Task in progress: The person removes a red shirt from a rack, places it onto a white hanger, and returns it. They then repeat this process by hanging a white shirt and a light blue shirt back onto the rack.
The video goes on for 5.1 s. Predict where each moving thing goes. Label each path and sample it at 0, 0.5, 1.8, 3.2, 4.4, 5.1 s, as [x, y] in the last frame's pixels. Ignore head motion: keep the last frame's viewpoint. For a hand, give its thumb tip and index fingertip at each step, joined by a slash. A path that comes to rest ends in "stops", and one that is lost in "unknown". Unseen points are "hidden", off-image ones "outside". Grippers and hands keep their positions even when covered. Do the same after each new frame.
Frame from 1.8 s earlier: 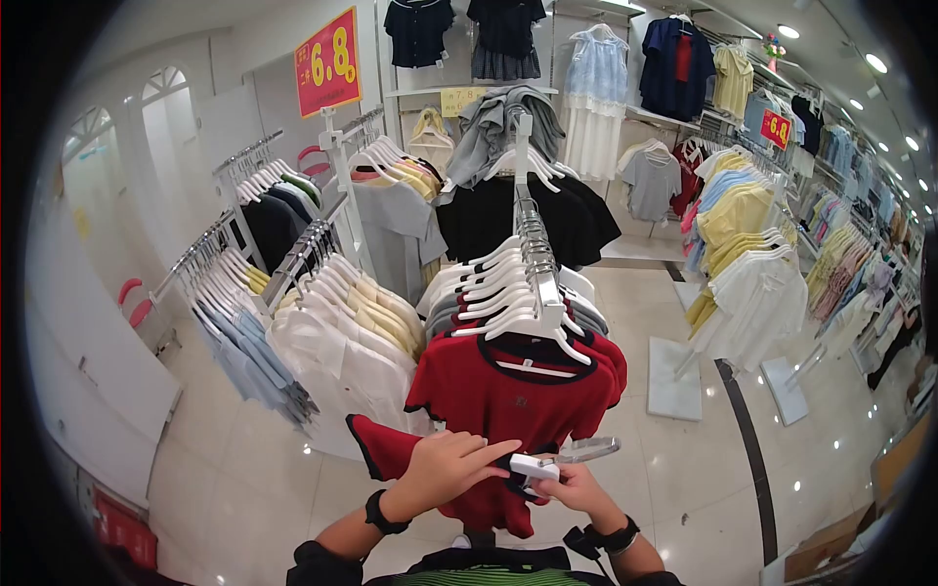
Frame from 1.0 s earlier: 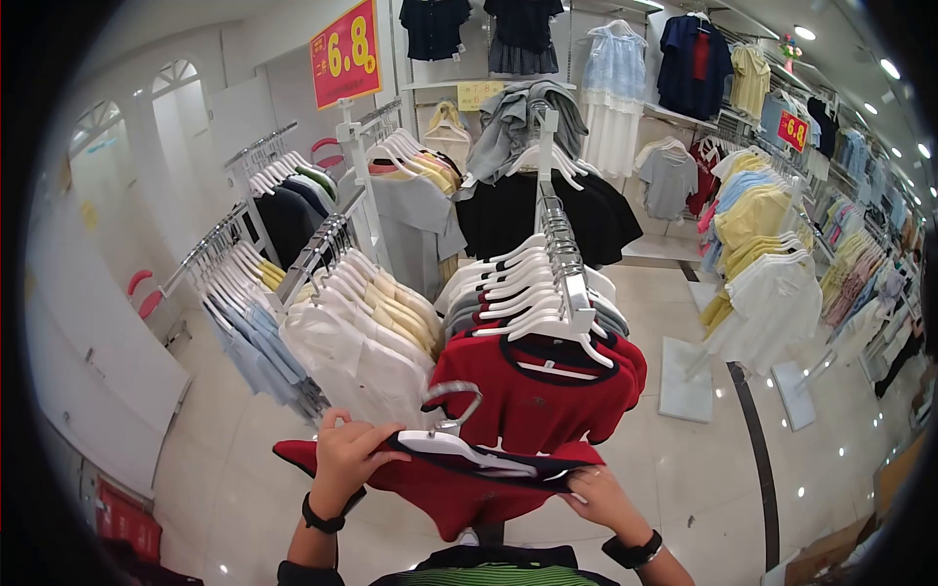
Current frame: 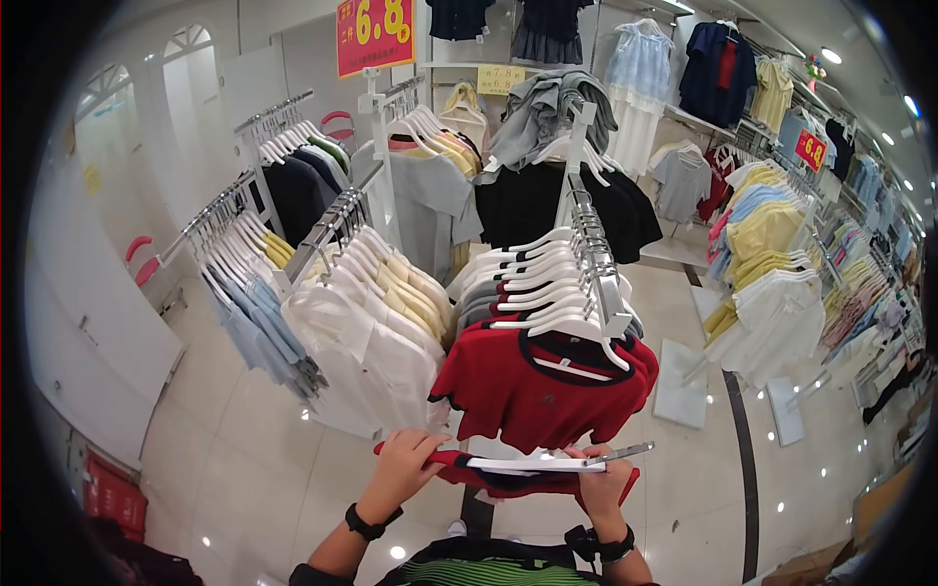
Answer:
red T-shirt with dark trim: [513, 483] [507, 495] [540, 399] stops
white hanger with metal hook: [535, 464] [514, 450] [569, 333] stops
left hand: [447, 462]/[451, 439] [434, 457]/[436, 450] [494, 346]/[495, 334] [318, 402]/[324, 395] [261, 364]/[266, 352] [278, 288]/[278, 268]
right hand: [570, 449]/[578, 455] [590, 464]/[613, 433] [625, 367]/[629, 360] [542, 441]/[571, 430] [422, 352]/[420, 355] [410, 371]/[395, 363]

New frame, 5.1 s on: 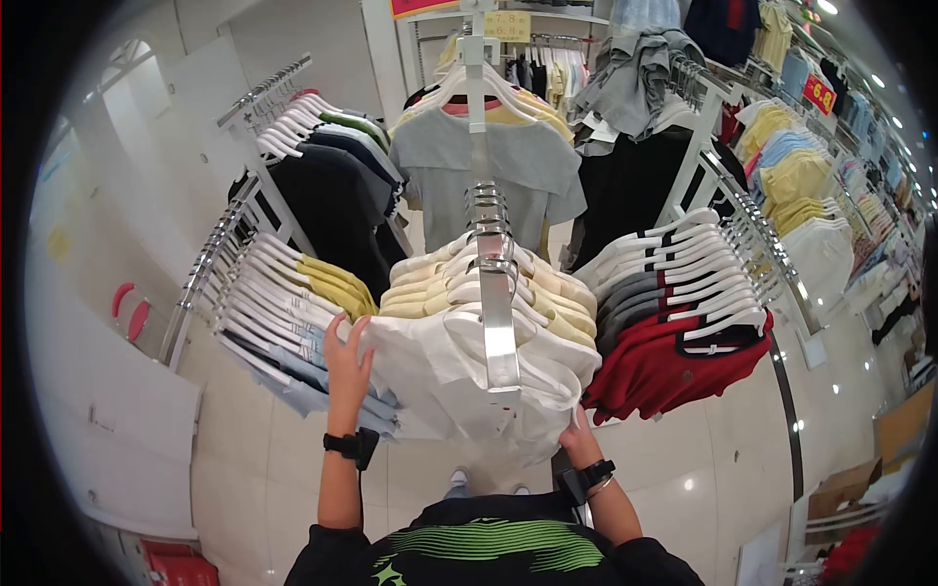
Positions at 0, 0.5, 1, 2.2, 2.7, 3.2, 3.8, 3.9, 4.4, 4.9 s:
white collared shirts: [469, 388] [469, 392] [477, 400] [432, 415] [461, 458] [489, 405] [497, 398] [498, 401] [483, 406] [486, 394]
left hand: [369, 346]/[362, 319] [361, 351]/[363, 345] [374, 369]/[380, 372] [378, 416]/[382, 410] [449, 439]/[448, 441] [458, 348]/[435, 302] [446, 335]/[447, 319] [449, 338]/[449, 317] [439, 339]/[432, 304] [442, 347]/[441, 332]
right hand: [558, 391]/[537, 387] [602, 393]/[583, 381] [612, 393]/[606, 382] [468, 422]/[468, 423] [466, 457]/[461, 453] [587, 356]/[585, 337] [589, 381]/[589, 379] [598, 381]/[597, 380] [570, 391]/[565, 380] [609, 385]/[600, 368]

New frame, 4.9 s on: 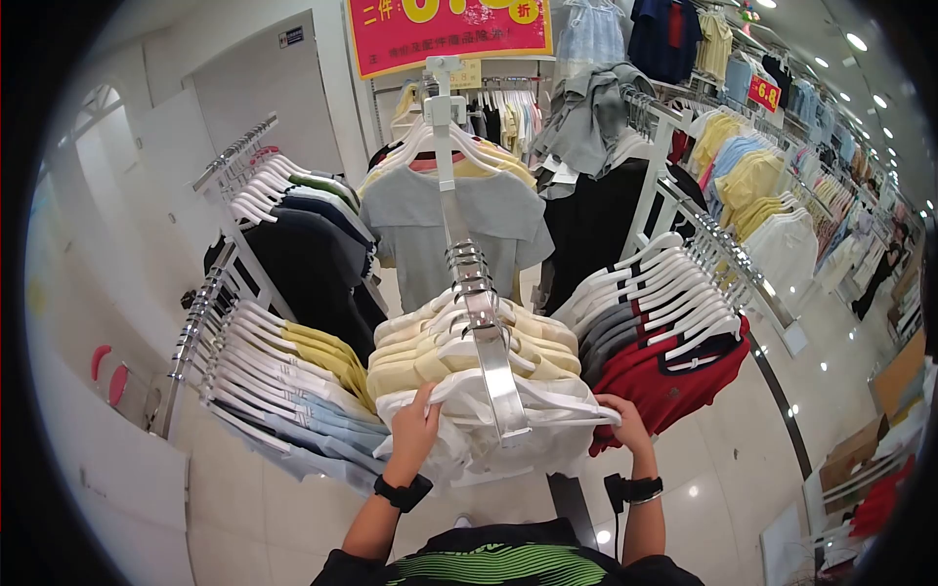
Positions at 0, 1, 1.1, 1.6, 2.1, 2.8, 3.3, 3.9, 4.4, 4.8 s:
white collared shirts: [484, 439] [483, 457] [483, 457] [484, 458] [479, 455] [483, 456] [450, 464] [474, 492] [550, 496] [646, 510]
left hand: [437, 401]/[434, 386] [454, 405]/[441, 379] [454, 407]/[440, 382] [443, 408]/[428, 383] [447, 410]/[428, 379] [442, 401]/[441, 383] [414, 444]/[387, 414] [460, 501]/[462, 490] [564, 535]/[594, 518] [558, 528]/[581, 503]
right hand: [600, 413]/[589, 399] [572, 406]/[575, 404] [563, 406]/[573, 401] [581, 409]/[574, 409] [575, 421]/[571, 407] [582, 421]/[568, 414] [481, 429]/[472, 422] [485, 516]/[475, 475] [538, 494]/[543, 448] [568, 369]/[574, 310]

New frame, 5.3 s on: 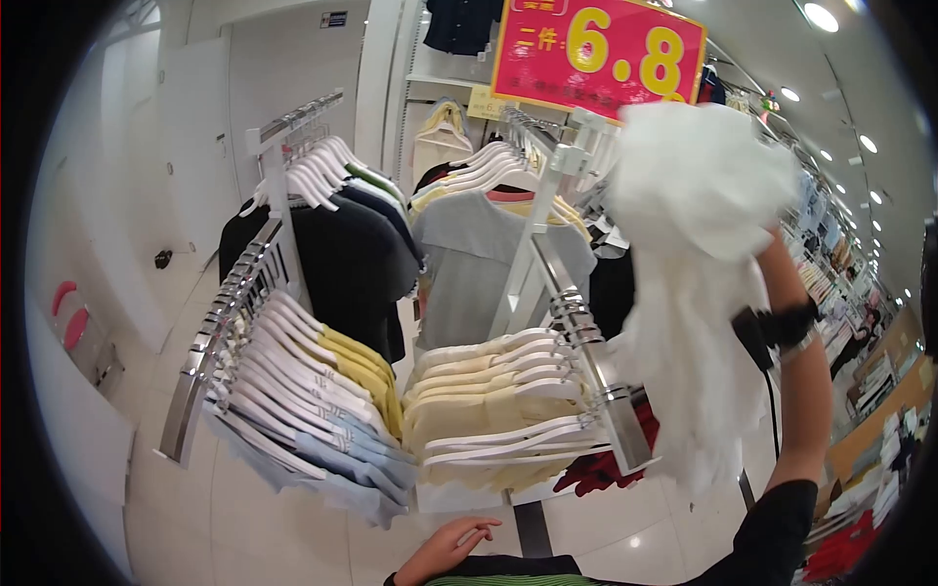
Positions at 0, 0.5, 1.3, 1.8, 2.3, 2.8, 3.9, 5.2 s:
white collared shirts: [696, 256] [526, 305] [535, 299] stops
light blue shirts: [305, 483] [305, 483] [305, 483] [305, 483] [287, 473] [279, 470] [310, 477] [325, 499]
left hand: [485, 535]/[497, 524] [420, 528]/[429, 520] [385, 579]/[391, 567] outside [211, 543]/[209, 529] [193, 425]/[184, 394] [232, 410]/[225, 380] [261, 438]/[255, 404]
right hand: [649, 211]/[654, 169] [541, 327]/[512, 281] outside/[537, 580] outside [339, 487]/[342, 472] [327, 488]/[319, 477] [340, 470]/[347, 450] [290, 485]/[297, 489]

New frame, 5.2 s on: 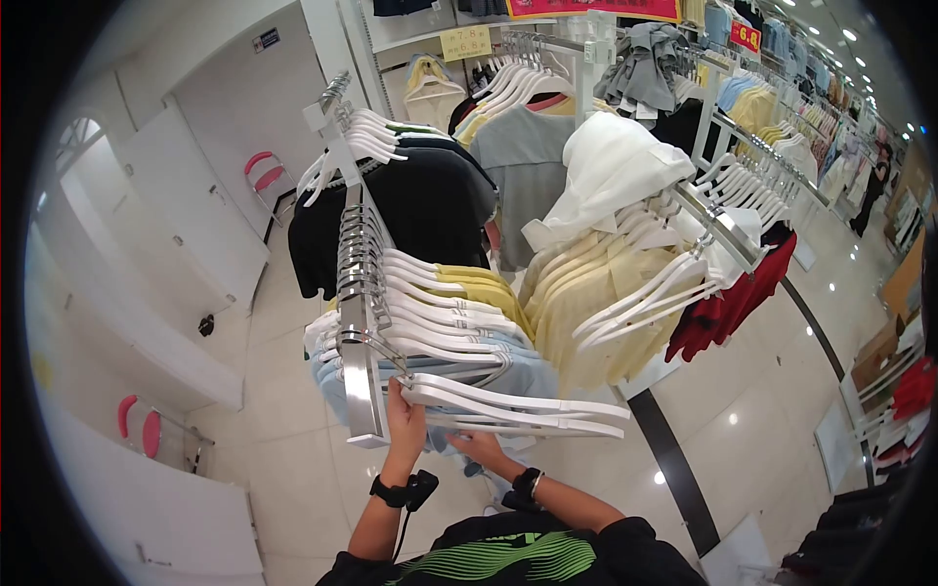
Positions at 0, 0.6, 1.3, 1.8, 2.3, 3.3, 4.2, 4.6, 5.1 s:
light blue shirts: [476, 447] [467, 419] [475, 422] [471, 455] [443, 470] [478, 409] [487, 457] [458, 498] [478, 479]
left hand: [419, 396]/[400, 367] [365, 370]/[358, 358] [371, 381]/[366, 368] [399, 380]/[401, 369] [395, 390]/[390, 376] [362, 357]/[356, 344] [408, 379]/[385, 349] [400, 385]/[365, 353] [472, 530]/[481, 484]
right hand: [450, 439]/[457, 441] [521, 370]/[523, 353] [541, 383]/[543, 378] [479, 434]/[479, 435] [446, 467]/[459, 467] [520, 365]/[515, 346] [448, 475]/[453, 473] [460, 483]/[464, 481] [406, 515]/[405, 513]

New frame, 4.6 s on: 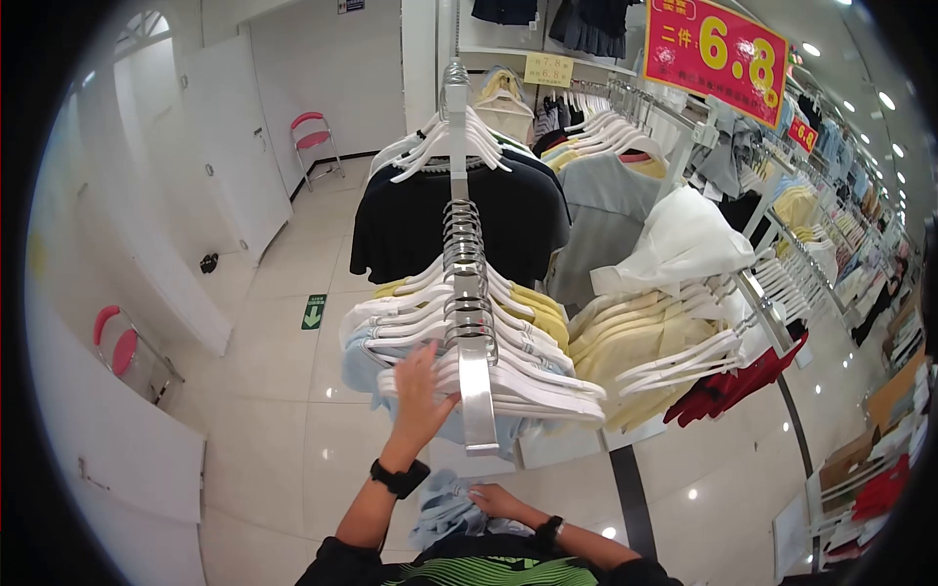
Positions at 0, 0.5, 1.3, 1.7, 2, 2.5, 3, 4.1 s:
light blue shirts: [448, 510] [497, 499] [614, 511] [644, 496] [699, 496] [715, 470] [439, 167] [421, 220]
left hand: [459, 391]/[435, 351] [503, 546]/[515, 502] [639, 540]/[669, 509] [664, 533]/[701, 507] [651, 544]/[705, 473] [450, 522]/[463, 497] [368, 508]/[375, 499] [384, 521]/[386, 510]
right hand: [467, 497]/[470, 495] [475, 526]/[468, 524] [611, 546]/[682, 480] [687, 490]/[675, 467] [667, 487]/[659, 471] [658, 443]/[658, 430] [475, 155]/[473, 82] [429, 189]/[426, 150]

